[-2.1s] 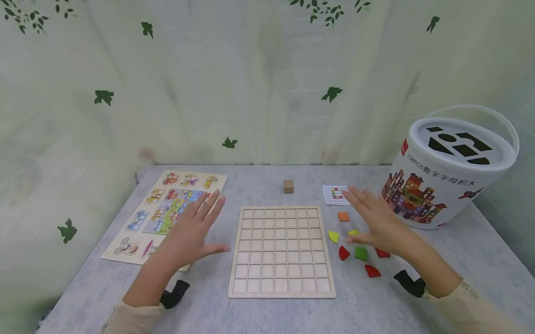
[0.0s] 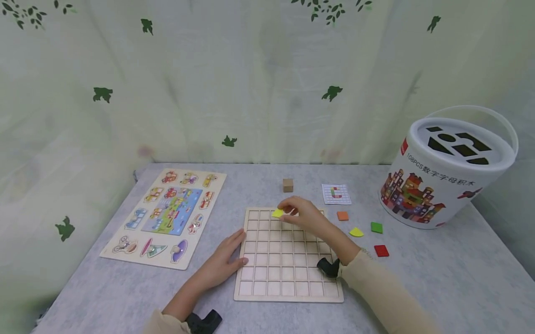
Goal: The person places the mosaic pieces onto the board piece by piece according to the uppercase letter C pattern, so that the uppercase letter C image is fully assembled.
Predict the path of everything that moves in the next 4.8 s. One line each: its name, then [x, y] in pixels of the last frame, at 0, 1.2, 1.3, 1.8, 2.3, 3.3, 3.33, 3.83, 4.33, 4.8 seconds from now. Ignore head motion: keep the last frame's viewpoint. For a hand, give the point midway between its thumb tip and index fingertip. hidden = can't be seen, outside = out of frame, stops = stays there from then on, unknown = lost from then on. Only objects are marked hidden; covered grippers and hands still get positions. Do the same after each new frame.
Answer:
yellow quarter-circle piece: [278, 213] [276, 225] stops
red square piece: [381, 250] [381, 250] [381, 250] [381, 250] [381, 250] [376, 241] [375, 239] [333, 213] [296, 209] [289, 223]
right hand: [272, 214] [269, 222] [270, 220] [312, 209] [355, 229] [363, 241] [362, 240] [322, 215] [287, 211] [279, 224]

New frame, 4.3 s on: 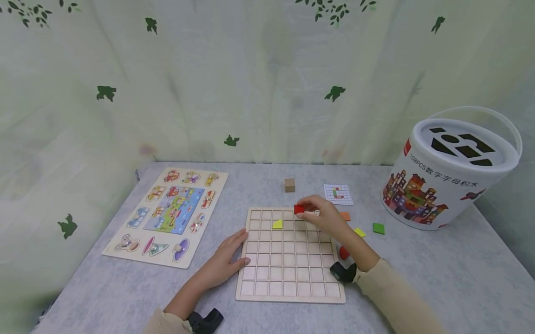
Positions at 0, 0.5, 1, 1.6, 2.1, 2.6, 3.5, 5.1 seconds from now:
red square piece: [298, 209] [291, 222] stops
yellow quarter-circle piece: [360, 232] [360, 232] [360, 232] [360, 232] [360, 232] [360, 232] [357, 227] [299, 222]
right hand: [289, 210] [281, 223] [283, 223] [282, 223] [314, 213] [344, 227] [345, 225] [291, 219]

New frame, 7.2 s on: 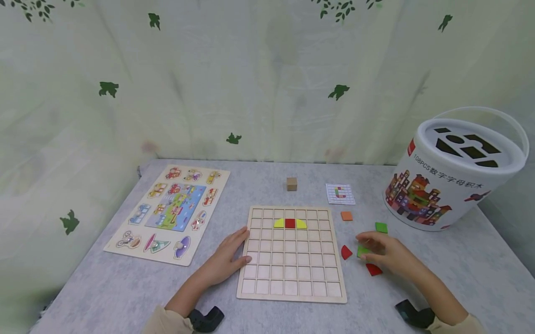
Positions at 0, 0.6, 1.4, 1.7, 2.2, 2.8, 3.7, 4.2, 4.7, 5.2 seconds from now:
green square piece: [364, 251] [363, 250] [319, 223] [295, 216] [284, 231] [283, 235] [279, 233] stops
right hand: [347, 245] [351, 250] [309, 223] [286, 217] [276, 232] [277, 234] [272, 232] [301, 219] [347, 218] [368, 225]

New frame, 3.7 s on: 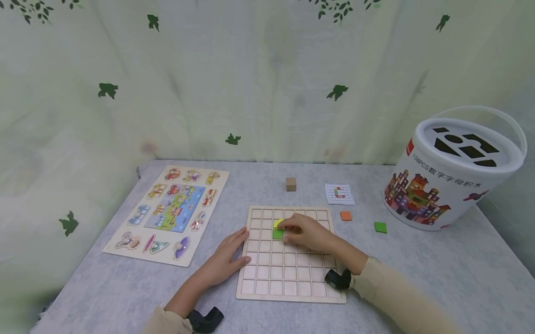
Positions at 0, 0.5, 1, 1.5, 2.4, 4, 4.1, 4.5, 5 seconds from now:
green square piece: [380, 227] [380, 227] [380, 227] [381, 227] [349, 210] [280, 244] stops
right hand: [272, 232] [300, 219] [347, 218] [367, 225] [338, 212] [270, 245] [270, 246] [272, 245] [272, 240]

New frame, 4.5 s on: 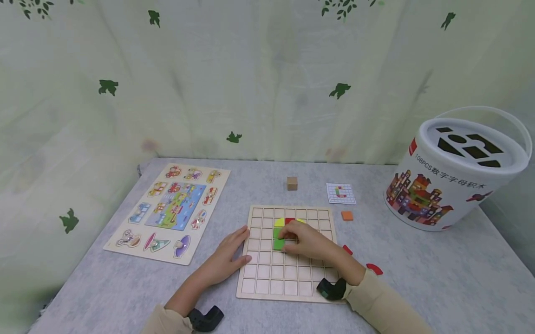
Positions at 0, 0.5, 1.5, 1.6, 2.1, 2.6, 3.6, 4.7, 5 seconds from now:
red quarter-circle piece: [348, 250] [347, 250] [346, 251] [346, 252] [343, 248] [317, 248] [280, 259] stops
right hand: [272, 244] [272, 239] [334, 248] [334, 250] [335, 250] [309, 250] [271, 260] [288, 243] [316, 223]

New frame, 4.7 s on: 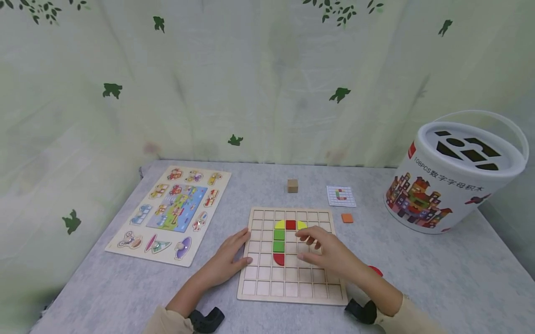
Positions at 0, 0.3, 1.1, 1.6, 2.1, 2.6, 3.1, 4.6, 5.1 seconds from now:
orange square piece: [347, 218] [348, 221] [350, 227] [344, 225] [310, 242] [297, 259] [294, 261] stops
right hand: [289, 245] [317, 224] [339, 225] [332, 224] [300, 242] [285, 259] [285, 260] [349, 260] [357, 273]

